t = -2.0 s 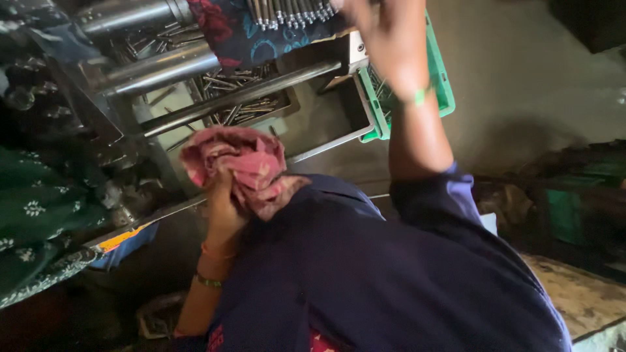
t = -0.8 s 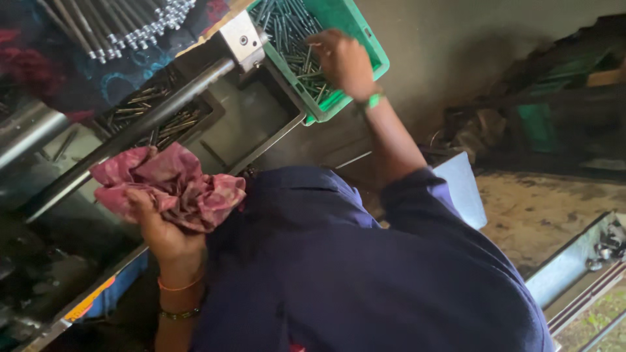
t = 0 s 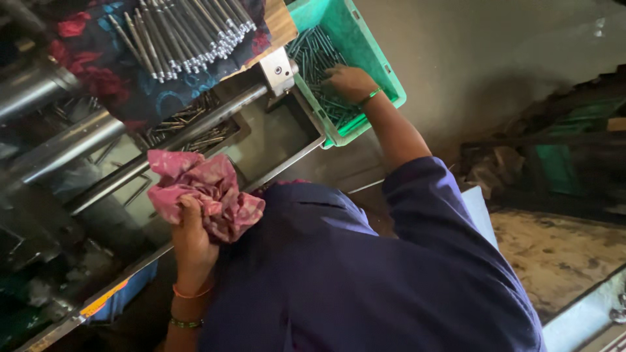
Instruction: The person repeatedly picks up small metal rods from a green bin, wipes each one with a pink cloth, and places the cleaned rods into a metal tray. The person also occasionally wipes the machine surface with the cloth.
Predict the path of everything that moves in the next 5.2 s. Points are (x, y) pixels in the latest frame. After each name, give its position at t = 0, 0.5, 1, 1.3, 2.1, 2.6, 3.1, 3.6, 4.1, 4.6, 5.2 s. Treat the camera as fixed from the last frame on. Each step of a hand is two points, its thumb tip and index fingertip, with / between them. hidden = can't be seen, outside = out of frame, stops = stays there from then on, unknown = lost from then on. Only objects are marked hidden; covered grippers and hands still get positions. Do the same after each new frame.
pink cloth: (205, 193) (194, 189) (254, 188) (234, 212) (136, 301) (122, 308) (125, 301) (124, 301) (126, 300) (132, 286) (134, 268)
small metal rod: hidden (326, 102) (279, 151) (240, 191) outside outside outside hidden hidden hidden hidden
left hand: (184, 202)/(200, 208) (191, 202)/(207, 193) (274, 197)/(269, 178) (244, 212)/(239, 201) (129, 297)/(119, 294) (114, 306)/(109, 299) (120, 304)/(116, 295) (126, 305)/(109, 298) (127, 302)/(109, 296) (130, 290)/(121, 276) (137, 267)/(141, 259)
right hand: (332, 94)/(324, 88) (332, 94)/(331, 88) (265, 185)/(258, 179) (241, 189)/(238, 181) outside outside outside outside outside (152, 176)/(95, 159) (340, 79)/(342, 74)

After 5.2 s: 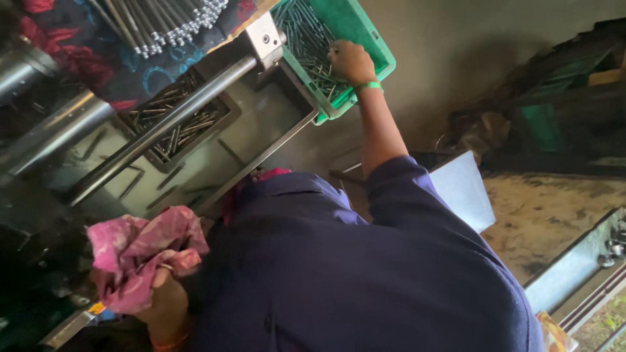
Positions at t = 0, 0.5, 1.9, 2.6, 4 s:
pink cloth: (145, 254) (168, 242) (190, 232) (189, 228) (223, 186)
left hand: (148, 253)/(151, 245) (176, 252)/(192, 247) (200, 232)/(183, 224) (199, 229)/(184, 224) (241, 209)/(229, 191)

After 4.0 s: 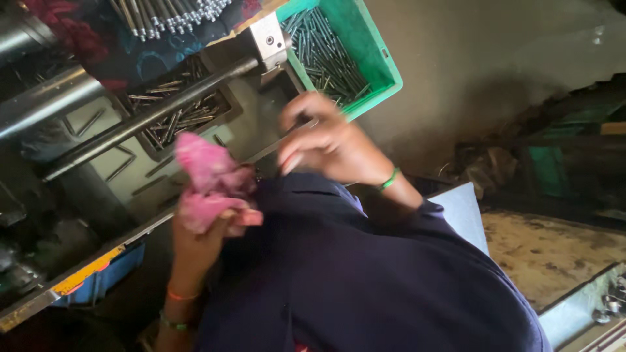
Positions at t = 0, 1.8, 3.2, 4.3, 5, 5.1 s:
pink cloth: (213, 184) (164, 247) (199, 200) (172, 214) (89, 283) (78, 285)
small metal rod: hidden hidden (249, 180) (197, 194) (91, 156) (70, 157)
left hand: (228, 210)/(219, 190) (172, 248)/(167, 244) (228, 221)/(206, 194) (192, 225)/(173, 199) (83, 289)/(85, 276) (69, 292)/(72, 277)

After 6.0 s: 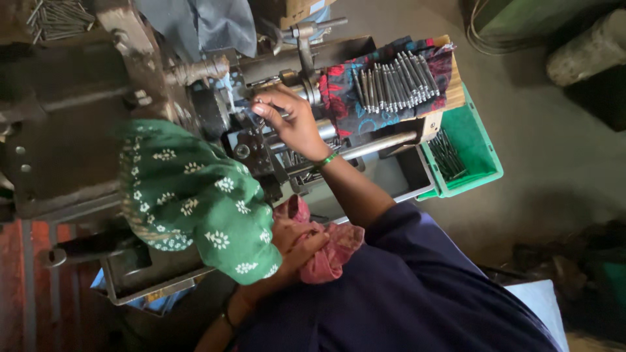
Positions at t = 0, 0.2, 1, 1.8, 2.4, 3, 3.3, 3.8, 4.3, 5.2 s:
pink cloth: (325, 248) (325, 250) (324, 253) (326, 249) (325, 244) (326, 243) (328, 244) (332, 246) (326, 237) (341, 237)
small metal rod: (261, 119) (260, 119) (260, 117) (251, 99) (244, 102) (253, 96) (253, 99) hidden hidden hidden
left hand: (317, 251)/(325, 236) (313, 253)/(325, 238) (311, 259)/(323, 244) (317, 253)/(328, 239) (326, 254)/(329, 233) (325, 252)/(330, 231) (329, 254)/(333, 231) (335, 254)/(334, 231) (327, 250)/(334, 227) (351, 234)/(340, 227)
right hand: (254, 109)/(255, 103) (255, 113)/(254, 106) (250, 111)/(250, 107) (264, 97)/(270, 100) (254, 96)/(261, 104) (282, 86)/(270, 82) (276, 96)/(264, 92) (269, 106)/(243, 91) (314, 145)/(308, 118) (432, 162)/(436, 159)

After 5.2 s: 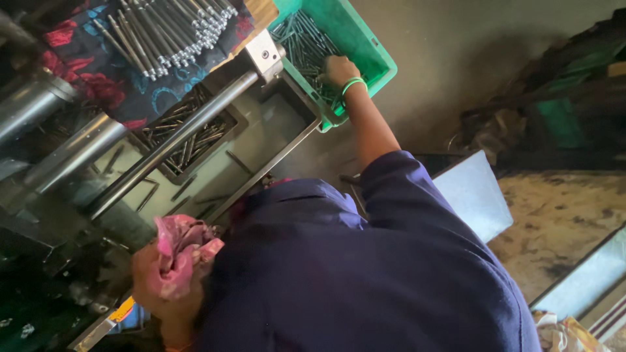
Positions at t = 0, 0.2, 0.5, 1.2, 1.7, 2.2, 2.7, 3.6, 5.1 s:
pink cloth: (182, 252) (183, 238) (192, 216) (246, 191) (238, 193) (200, 185) (184, 216) (172, 238) (241, 194)
small metal rod: hidden hidden hidden (266, 181) (249, 171) (225, 177) (176, 111) hidden hidden
left hand: (194, 242)/(177, 241) (200, 243)/(170, 233) (205, 233)/(212, 224) (267, 194)/(260, 171) (258, 191)/(249, 172) (223, 191)/(212, 180) (195, 212)/(181, 209) (183, 231)/(170, 232) (267, 207)/(244, 188)
right hand: (322, 78)/(327, 72) (322, 72)/(327, 66) (324, 59)/(327, 54) (264, 184)/(252, 185) (252, 187)/(244, 170) (237, 177)/(219, 159) (200, 120)/(191, 105) outside (252, 189)/(245, 194)

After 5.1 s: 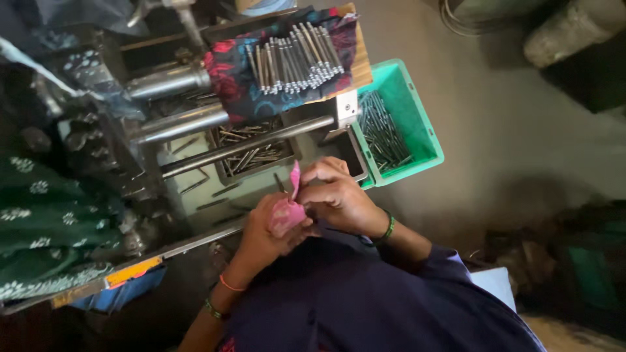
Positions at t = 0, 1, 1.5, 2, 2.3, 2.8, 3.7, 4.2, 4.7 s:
pink cloth: (289, 208) (261, 209) (260, 219) (195, 225) (168, 226) (160, 233) (149, 241) (153, 248) (152, 252)
small metal rod: hidden (281, 199) (282, 202) (308, 144) (283, 152) (269, 149) (254, 154) (164, 120) (112, 93)
left hand: (305, 228)/(294, 204) (272, 213)/(271, 207) (273, 218)/(264, 208) (209, 226)/(192, 218) (183, 229)/(175, 217) (170, 243)/(169, 228) (158, 250)/(149, 229) (150, 250)/(150, 239) (153, 250)/(153, 243)
right hand: (304, 205)/(300, 205) (300, 205)/(286, 194) (296, 199)/(284, 193) (302, 154)/(304, 127) (275, 154)/(273, 148) (265, 151)/(268, 144) (253, 154)/(257, 147) (158, 126)/(157, 118) (109, 68)/(108, 66)

